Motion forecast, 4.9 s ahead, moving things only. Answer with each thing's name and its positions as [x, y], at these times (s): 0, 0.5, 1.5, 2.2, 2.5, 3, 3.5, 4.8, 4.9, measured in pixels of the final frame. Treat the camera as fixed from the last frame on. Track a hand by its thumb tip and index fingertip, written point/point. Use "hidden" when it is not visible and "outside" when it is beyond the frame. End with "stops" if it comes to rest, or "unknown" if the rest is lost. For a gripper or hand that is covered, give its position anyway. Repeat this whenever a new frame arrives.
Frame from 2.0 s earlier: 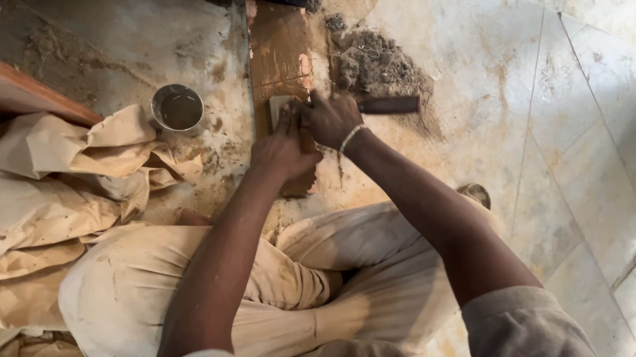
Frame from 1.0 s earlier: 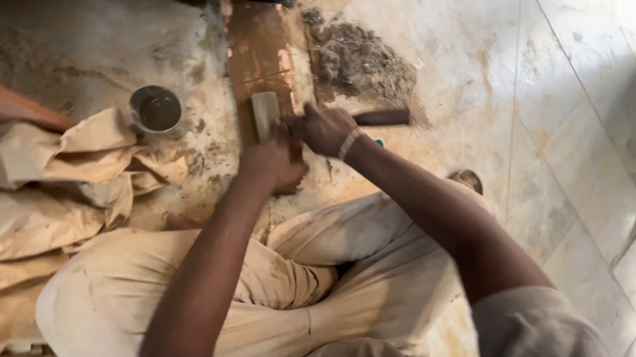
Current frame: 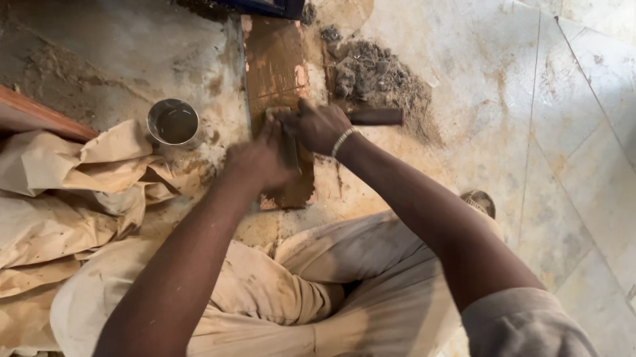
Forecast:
chisel with dark red-brown handle: [339, 117] [349, 138] [357, 129] [360, 133] [346, 103] [353, 102] [357, 111] [321, 178] [320, 179]
left hand: [302, 176]/[279, 117] [308, 192]/[283, 136] [306, 193]/[287, 130] [302, 189]/[282, 132] [299, 158]/[280, 99] [295, 166]/[275, 108] [304, 166]/[283, 101] [277, 128]/[276, 129] [276, 130]/[274, 129]
right hand: [287, 130]/[276, 117] [302, 150]/[288, 139] [305, 133]/[289, 123] [307, 136]/[297, 127] [302, 111]/[292, 106] [305, 123]/[296, 108] [301, 120]/[296, 108] [319, 140]/[296, 169] [318, 141]/[296, 167]

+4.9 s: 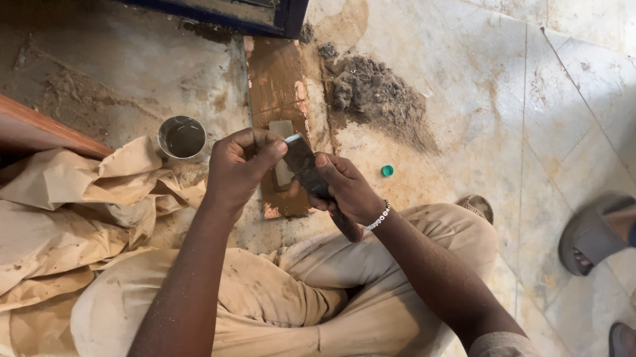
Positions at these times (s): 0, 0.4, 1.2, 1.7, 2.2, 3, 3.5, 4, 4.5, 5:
chisel with dark red-brown handle: [323, 189] [316, 190] [323, 183] [344, 168] [344, 171] [335, 171] [333, 171] [331, 172] [336, 170] [335, 167]
left hand: [282, 146]/[281, 145] [299, 146]/[282, 152] [284, 137]/[283, 136] [285, 148]/[284, 146] [285, 146]/[277, 140] [303, 155]/[291, 118] [302, 151]/[293, 118] [304, 160]/[295, 113] [289, 136]/[288, 132] [289, 142]/[284, 123]
right hand: [320, 155]/[300, 179] [316, 159]/[295, 181] [322, 157]/[302, 170] [303, 172]/[305, 139] [305, 172]/[304, 132] [303, 174]/[313, 128] [302, 172]/[315, 125] [300, 177]/[308, 134] [304, 171]/[311, 130] [306, 167]/[314, 125]

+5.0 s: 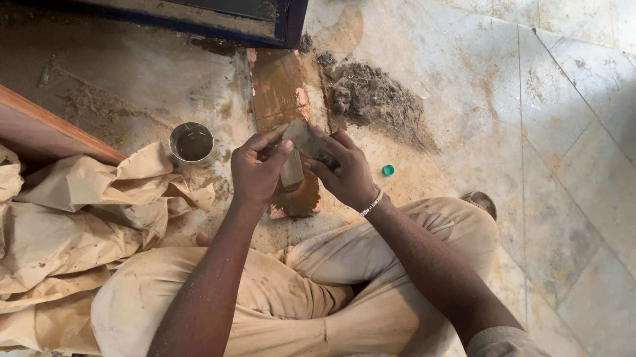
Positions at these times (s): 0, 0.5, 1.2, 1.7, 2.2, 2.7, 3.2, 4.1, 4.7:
chisel with dark red-brown handle: [334, 164] [333, 163] [326, 168] [319, 183] [319, 181] [319, 180] [323, 166] [339, 123] [338, 117]
left hand: [290, 143]/[285, 126] [290, 148]/[282, 121] [279, 146]/[289, 127] [290, 153]/[294, 128] [297, 153]/[291, 130] [296, 152]/[289, 132] [283, 143]/[273, 118] [313, 172]/[286, 124] [305, 174]/[279, 122]
right hand: [307, 165]/[312, 125] [308, 164]/[314, 122] [307, 172]/[306, 132] [321, 157]/[297, 167] [320, 156]/[295, 166] [319, 157]/[298, 166] [313, 158]/[297, 153] [298, 136]/[292, 130] [296, 133]/[287, 122]

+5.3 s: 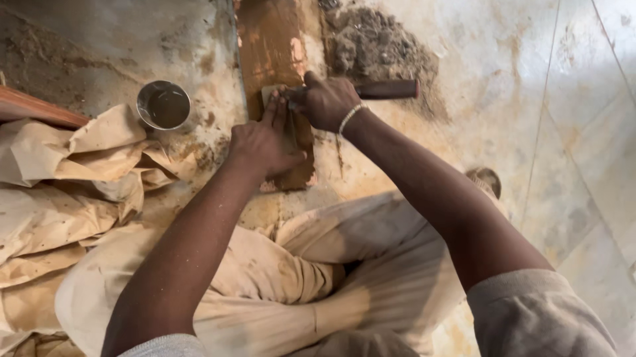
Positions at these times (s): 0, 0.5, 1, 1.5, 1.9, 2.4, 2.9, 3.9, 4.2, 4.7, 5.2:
chisel with dark red-brown handle: [348, 92] [350, 105] [353, 125] [363, 126] [369, 134] [371, 133] [367, 138] [371, 129] [368, 116] [358, 129] [371, 141]
left hand: [305, 162]/[278, 94] [315, 168]/[283, 103] [316, 186]/[281, 126] [318, 194]/[293, 129] [322, 206]/[298, 146] [321, 206]/[295, 137] [320, 210]/[295, 145] [315, 206]/[295, 156] [305, 195]/[289, 134] [296, 201]/[282, 137] [308, 190]/[275, 151]
right hand: [293, 107]/[285, 96] [298, 121]/[288, 109] [301, 132]/[286, 122] [307, 133]/[298, 127] [321, 154]/[305, 141] [317, 147]/[304, 135] [321, 156]/[298, 143] [315, 147]/[300, 135] [312, 130]/[298, 120] [302, 141]/[288, 126] [323, 155]/[303, 146]

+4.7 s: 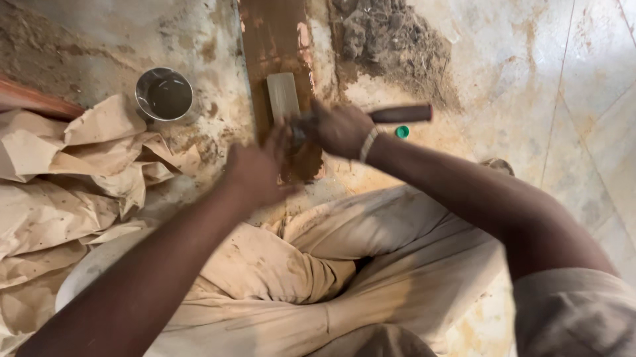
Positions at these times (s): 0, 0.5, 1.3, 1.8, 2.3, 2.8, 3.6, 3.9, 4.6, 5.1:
chisel with dark red-brown handle: [360, 119] [373, 131] [356, 73] [354, 119] [350, 131] [326, 78] [346, 110] [349, 84] [339, 72] [342, 114]
left hand: [299, 193]/[283, 129] [311, 182]/[277, 143] [299, 150]/[268, 103] [298, 187]/[292, 126] [316, 205]/[295, 138] [294, 143]/[280, 73] [317, 182]/[288, 120] [321, 152]/[295, 89] [311, 144]/[284, 80] [318, 189]/[292, 125]
right hand: [303, 132]/[288, 118] [325, 146]/[304, 138] [303, 85]/[291, 73] [309, 126]/[309, 110] [330, 150]/[305, 144] [293, 85]/[276, 83] [323, 124]/[296, 121] [324, 100]/[307, 90] [309, 93]/[298, 86] [319, 129]/[303, 118]

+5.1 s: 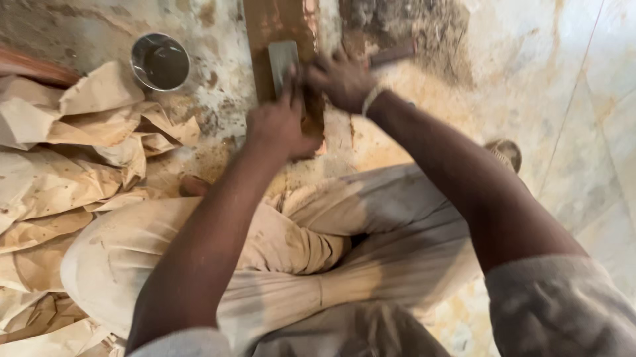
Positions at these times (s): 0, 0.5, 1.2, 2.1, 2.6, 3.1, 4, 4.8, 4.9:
chisel with dark red-brown handle: [348, 72] [354, 79] [346, 69] [361, 113] [368, 118] [373, 115] [372, 95] [386, 119] [386, 114]
left hand: [318, 154]/[293, 83] [313, 154]/[297, 81] [308, 149]/[286, 75] [317, 135]/[303, 77] [324, 161]/[300, 102] [326, 164]/[308, 105] [327, 153]/[313, 87] [322, 180]/[314, 110] [318, 182]/[310, 112]
right hand: [322, 89]/[305, 75] [321, 97]/[303, 81] [311, 90]/[297, 76] [341, 127]/[320, 103] [329, 134]/[319, 112] [331, 130]/[324, 119] [327, 112]/[320, 104] [338, 131]/[324, 119] [342, 127]/[324, 112]

